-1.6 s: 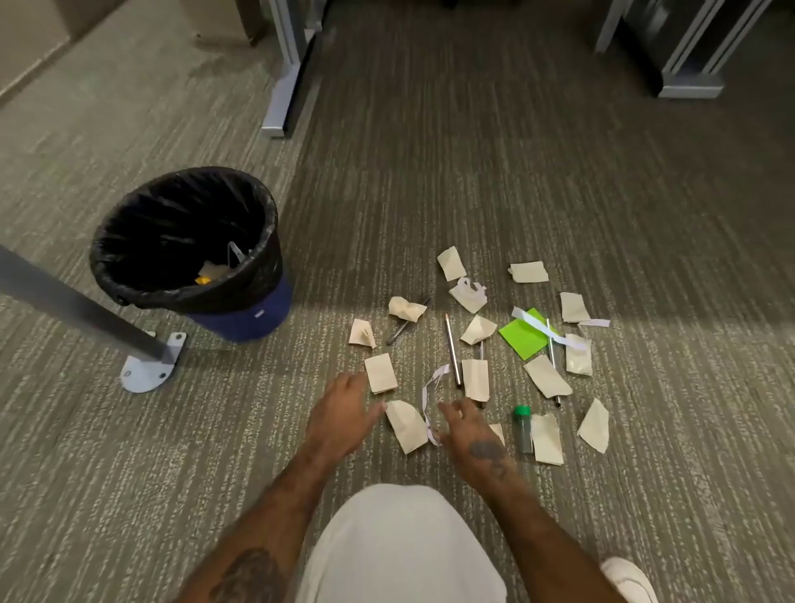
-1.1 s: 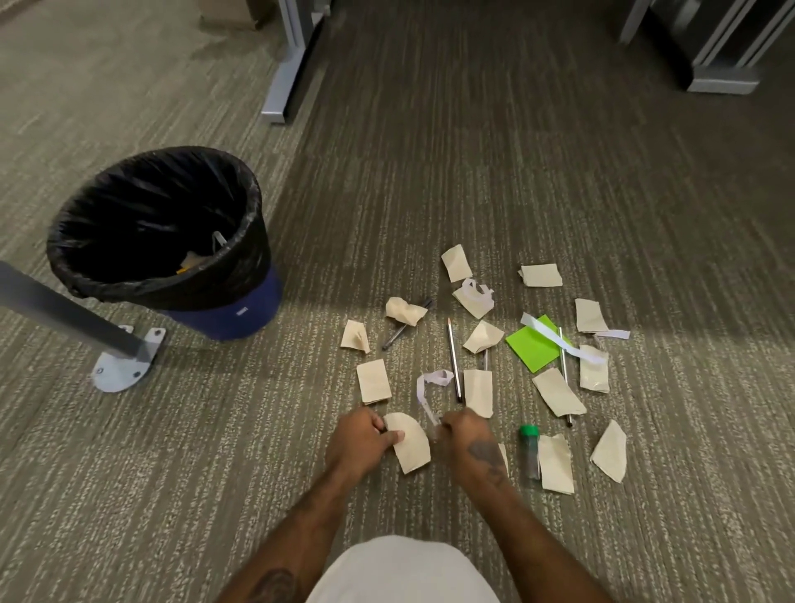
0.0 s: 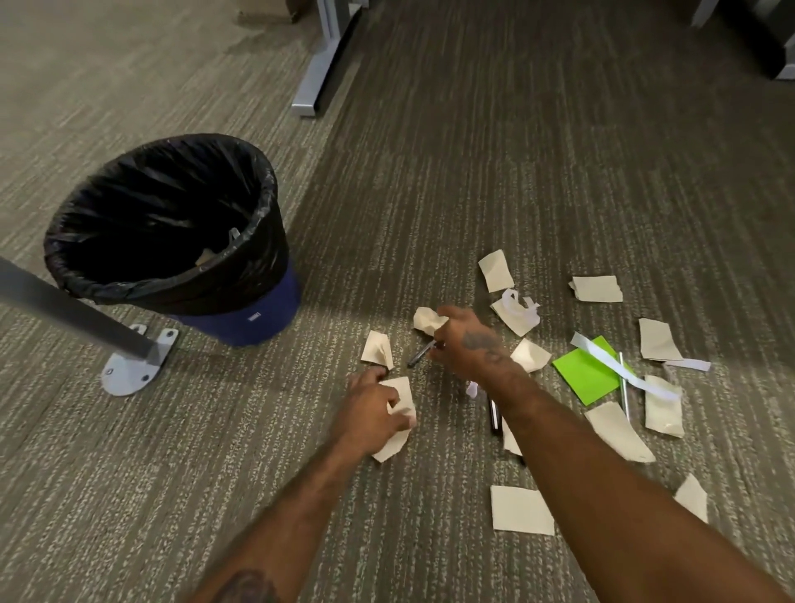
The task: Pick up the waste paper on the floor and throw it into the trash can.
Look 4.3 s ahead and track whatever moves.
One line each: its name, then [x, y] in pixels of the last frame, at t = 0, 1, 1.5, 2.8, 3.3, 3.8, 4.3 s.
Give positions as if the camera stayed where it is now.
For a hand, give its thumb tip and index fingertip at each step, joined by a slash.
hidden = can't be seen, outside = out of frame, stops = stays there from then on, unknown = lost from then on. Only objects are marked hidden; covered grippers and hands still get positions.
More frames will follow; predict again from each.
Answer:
curved beige paper scrap: [396, 429] [131, 184] [78, 208] hidden hidden hidden hidden
rectangular beige paper scrap: [397, 392] [127, 161] [80, 182] hidden hidden hidden hidden
small folded beige paper scrap: [378, 349] [378, 349] [378, 349] [378, 349] [383, 350] [467, 294] [481, 284]
crumpled beige paper scrap: [429, 321] [217, 65] [156, 122] hidden hidden hidden hidden
curled white paper strip: [472, 389] [223, 172] [177, 201] hidden hidden hidden hidden
crumpled white paper strip: [524, 306] hidden hidden [518, 304] [527, 285] [518, 325] [516, 321]
left hand: [414, 420]/[395, 412] [127, 171]/[125, 181] [79, 192]/[63, 195] [372, 358]/[395, 314] [385, 340]/[388, 336] [477, 283]/[469, 277] [491, 269]/[502, 260]
right hand: [432, 352]/[434, 324] [220, 110]/[242, 97] [152, 167]/[183, 153] [519, 320]/[522, 293] [538, 296]/[534, 288] [522, 327]/[536, 311] [523, 313]/[532, 313]

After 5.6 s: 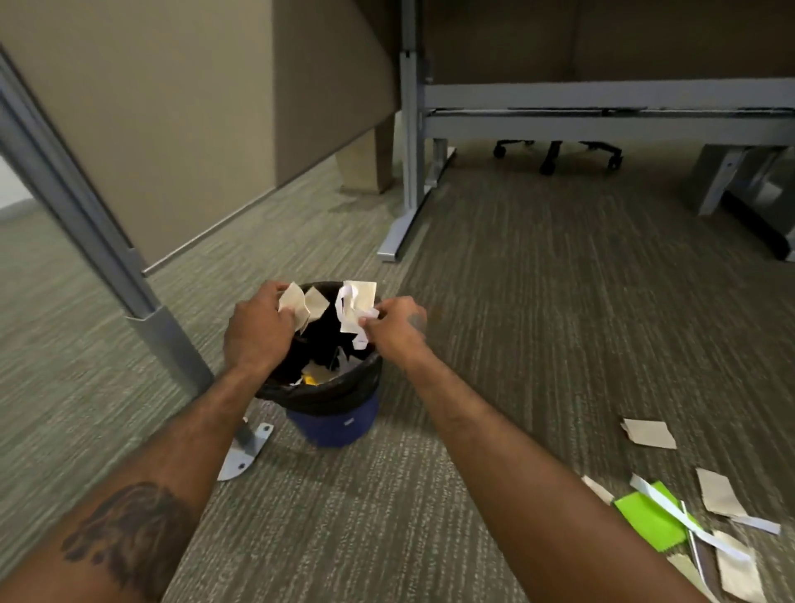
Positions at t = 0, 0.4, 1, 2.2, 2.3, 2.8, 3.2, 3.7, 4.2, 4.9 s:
creased beige paper scrap: [598, 489] [598, 489] [598, 489] [650, 450] [663, 445] [669, 432] [667, 412] [530, 301] [288, 271] hidden
beige paper scrap: [650, 433] [650, 433] [650, 433] [650, 433] [650, 433] [662, 430] [657, 424] [527, 317] [295, 285] hidden
beige paper scrap: [719, 492] [719, 492] [719, 492] [719, 492] [719, 492] [712, 483] [714, 476] [583, 337] [377, 218] hidden
long white paper strip: [683, 518] [683, 518] [683, 518] [731, 527] [749, 541] [737, 546] [746, 536] [594, 375] [385, 290] [323, 360]
short white paper strip: [757, 523] [757, 523] [757, 523] [704, 482] [692, 495] [685, 501] [692, 491] [590, 321] [378, 204] hidden
left hand: [288, 308]/[287, 285] [317, 329]/[303, 294] [593, 444]/[588, 415] [653, 445]/[643, 449] [667, 439]/[657, 444] [668, 441]/[646, 429] [665, 430]/[652, 416] [524, 321]/[515, 326] [291, 288]/[279, 293] [299, 343]/[259, 315]
right hand: [361, 320]/[366, 322] [395, 351]/[393, 339] [695, 513]/[692, 504] [722, 495]/[725, 495] [716, 500]/[715, 496] [711, 508]/[709, 498] [724, 490]/[713, 486] [592, 334]/[592, 329] [385, 216]/[403, 232] [383, 346]/[381, 337]

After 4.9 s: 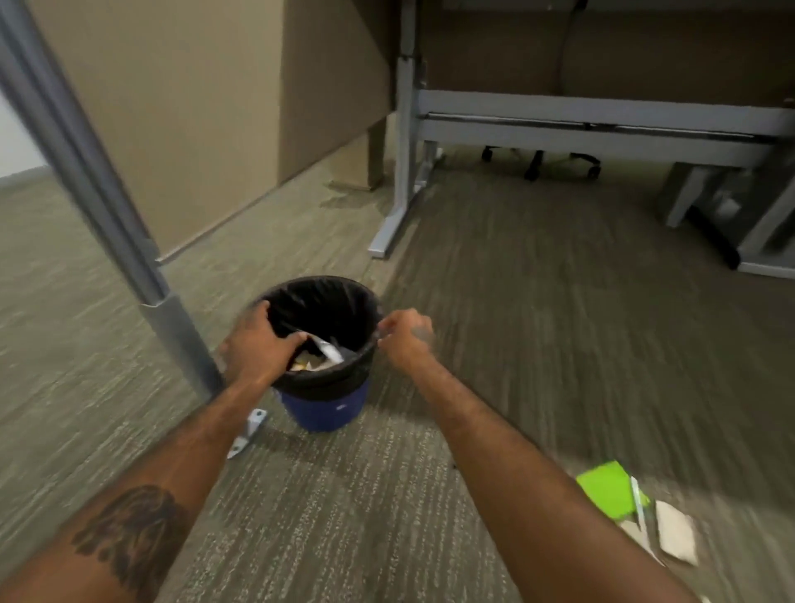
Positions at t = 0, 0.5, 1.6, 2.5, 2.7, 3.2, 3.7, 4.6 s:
rectangular beige paper scrap: [558, 536] [558, 536] [558, 536] [562, 527] [561, 527] [566, 568] [526, 451] hidden
wide beige paper scrap: outside outside outside [558, 561] [559, 563] [571, 545] [513, 417] hidden
long beige paper scrap: outside outside outside outside outside outside [600, 484] hidden
pointed beige paper scrap: outside outside outside outside outside outside [631, 472] hidden
left hand: [306, 332]/[269, 306] [514, 455]/[509, 424] outside/[568, 596] [572, 568]/[559, 541] [573, 568]/[558, 538] [584, 555]/[567, 544] [520, 435]/[510, 426] [314, 338]/[294, 311]
right hand: [383, 338]/[381, 329] [642, 542]/[633, 528] outside outside outside outside [603, 496]/[618, 478] [357, 339]/[385, 318]

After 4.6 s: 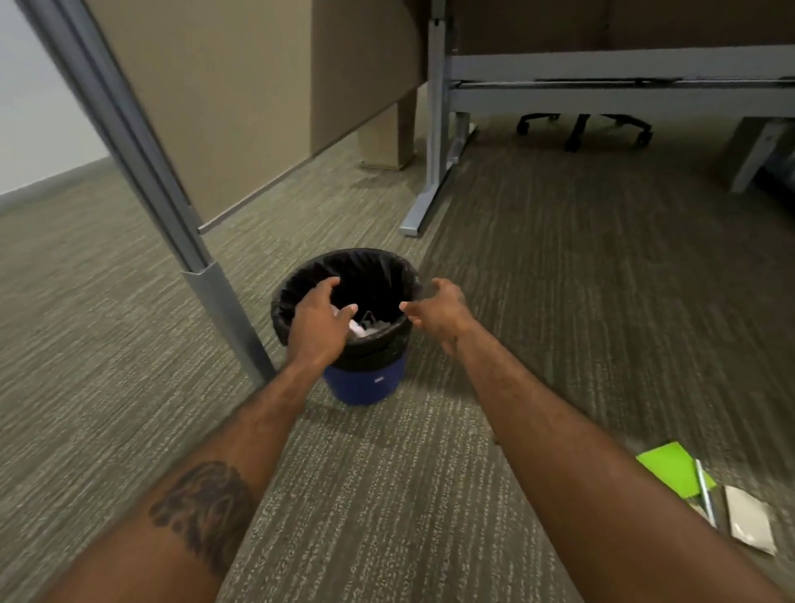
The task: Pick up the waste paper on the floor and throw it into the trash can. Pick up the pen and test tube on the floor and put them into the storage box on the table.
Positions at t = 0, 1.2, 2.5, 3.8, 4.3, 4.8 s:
folded beige paper scrap: [749, 518] [755, 521] [518, 284] hidden hidden hidden
beige paper scrap: hidden [694, 542] [435, 276] hidden hidden hidden
silver pencil: [706, 494] [706, 494] hidden hidden [712, 502] [669, 480]
left hand: [354, 304]/[333, 278] [726, 551]/[692, 492] [428, 271]/[421, 268] [572, 417]/[554, 423] [606, 474]/[575, 481] [591, 452]/[593, 451]
right hand: [397, 306]/[424, 287] [757, 532]/[788, 537] [536, 286]/[535, 285] [667, 458]/[668, 461] [706, 522]/[728, 530] [675, 486]/[675, 482]

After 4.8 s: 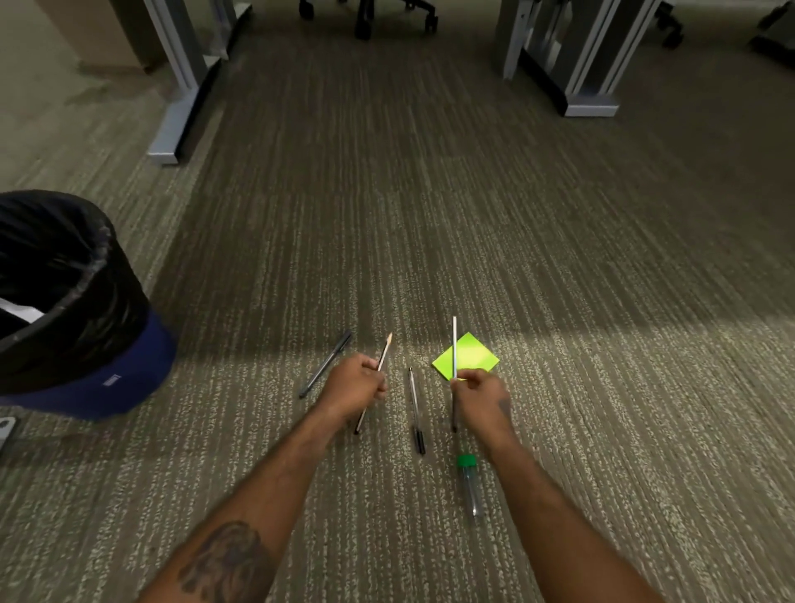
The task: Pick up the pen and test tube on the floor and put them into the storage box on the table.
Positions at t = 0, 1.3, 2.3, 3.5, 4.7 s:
sharpened silver pencil: [374, 380] [343, 331] hidden hidden outside
silver pencil: [455, 370] [349, 330] hidden hidden outside
test tube with green cap: [471, 485] [458, 373] hidden hidden outside
left hand: [380, 375]/[383, 372] [345, 319]/[360, 304] unknown

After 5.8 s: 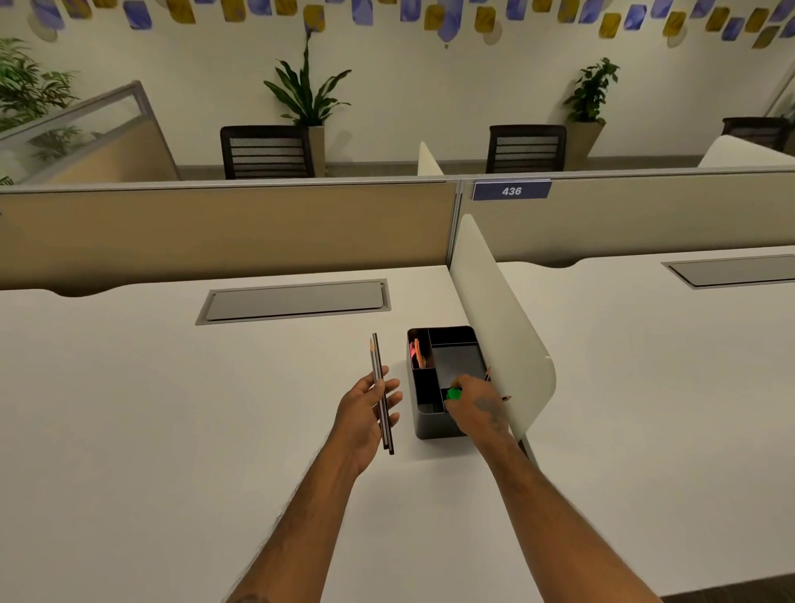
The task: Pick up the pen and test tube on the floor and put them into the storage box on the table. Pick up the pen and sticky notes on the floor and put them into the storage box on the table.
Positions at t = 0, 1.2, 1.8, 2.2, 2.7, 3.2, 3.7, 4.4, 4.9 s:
sharpened silver pencil: [379, 393] [481, 352] [488, 383] [481, 392] stops
silver pencil: [384, 393] [515, 357] [510, 381] [511, 392] [506, 399] stops
left hand: [381, 380]/[390, 369] [490, 347]/[496, 342] [486, 392]/[486, 389] [484, 415]/[469, 379] [415, 426]/[393, 385] outside/[334, 540] outside unknown
right hand: [450, 398]/[454, 389] [532, 330]/[533, 333] [516, 376]/[519, 373] [505, 389]/[516, 378] [440, 445]/[469, 402] outside/[454, 544] outside unknown

